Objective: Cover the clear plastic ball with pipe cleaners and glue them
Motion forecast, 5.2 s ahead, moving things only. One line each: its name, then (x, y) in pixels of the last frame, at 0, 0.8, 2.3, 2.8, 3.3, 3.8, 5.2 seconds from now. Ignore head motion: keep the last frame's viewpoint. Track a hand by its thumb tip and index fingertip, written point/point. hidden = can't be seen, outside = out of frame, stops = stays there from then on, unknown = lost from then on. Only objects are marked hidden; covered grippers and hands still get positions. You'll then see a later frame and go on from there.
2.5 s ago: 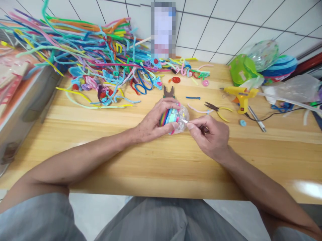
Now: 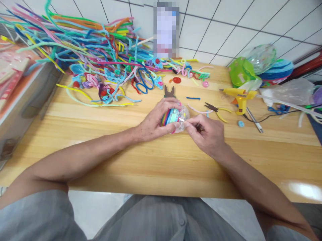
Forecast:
right hand: (186, 122)/(185, 127) (186, 124)/(185, 128) (187, 124)/(187, 129) (188, 122)/(187, 127) (188, 121)/(189, 128) (187, 120)/(191, 127) (188, 123)/(191, 128)

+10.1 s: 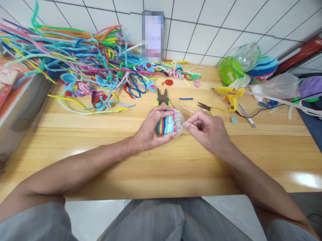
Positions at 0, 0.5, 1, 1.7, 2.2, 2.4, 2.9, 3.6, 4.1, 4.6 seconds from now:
right hand: (186, 124)/(190, 129) (183, 125)/(187, 130) (181, 123)/(184, 128) (182, 124)/(185, 130) (184, 124)/(183, 119) (184, 124)/(183, 121) (182, 125)/(182, 129) (182, 125)/(182, 130) (185, 123)/(185, 127) (183, 128)/(183, 131)

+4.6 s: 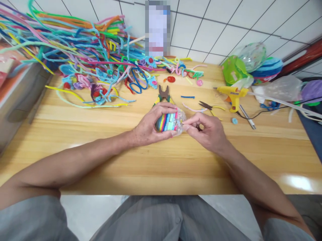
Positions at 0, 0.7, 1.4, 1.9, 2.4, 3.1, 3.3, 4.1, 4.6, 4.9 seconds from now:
small metal scissors: (197, 127) (203, 122) (208, 118) (201, 115) stops
right hand: (184, 126)/(184, 129) (197, 107)/(198, 110) (203, 97)/(204, 103) (210, 97)/(209, 101) (206, 99)/(209, 100) (202, 99)/(201, 101) (203, 100)/(201, 100) (209, 93)/(211, 103) (184, 120)/(189, 116) (177, 126)/(181, 122)

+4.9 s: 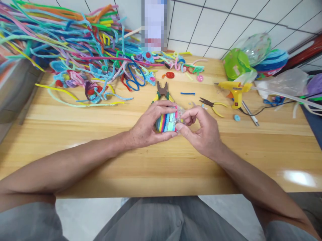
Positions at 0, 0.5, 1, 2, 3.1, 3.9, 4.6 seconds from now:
yellow hot glue gun: (235, 89) (235, 89) (235, 89) (236, 89) (216, 119) (217, 119) (218, 120)
right hand: (177, 124)/(181, 120) (177, 122)/(180, 118) (176, 122)/(180, 118) (228, 96)/(236, 97) (200, 122)/(205, 115) (204, 122)/(208, 113) (205, 122)/(209, 115)

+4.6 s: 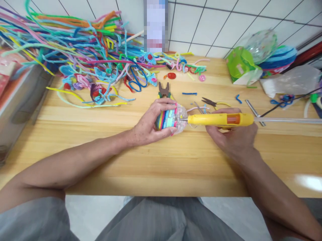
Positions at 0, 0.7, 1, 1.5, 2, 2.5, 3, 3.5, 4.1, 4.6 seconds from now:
right hand: (207, 121)/(211, 114) (206, 122)/(211, 115) (205, 122)/(210, 116) (207, 123)/(211, 116) (206, 122)/(211, 118) (205, 124)/(209, 119) (209, 123)/(212, 120) (207, 123)/(211, 120) (204, 125)/(209, 124) (203, 124)/(208, 123)

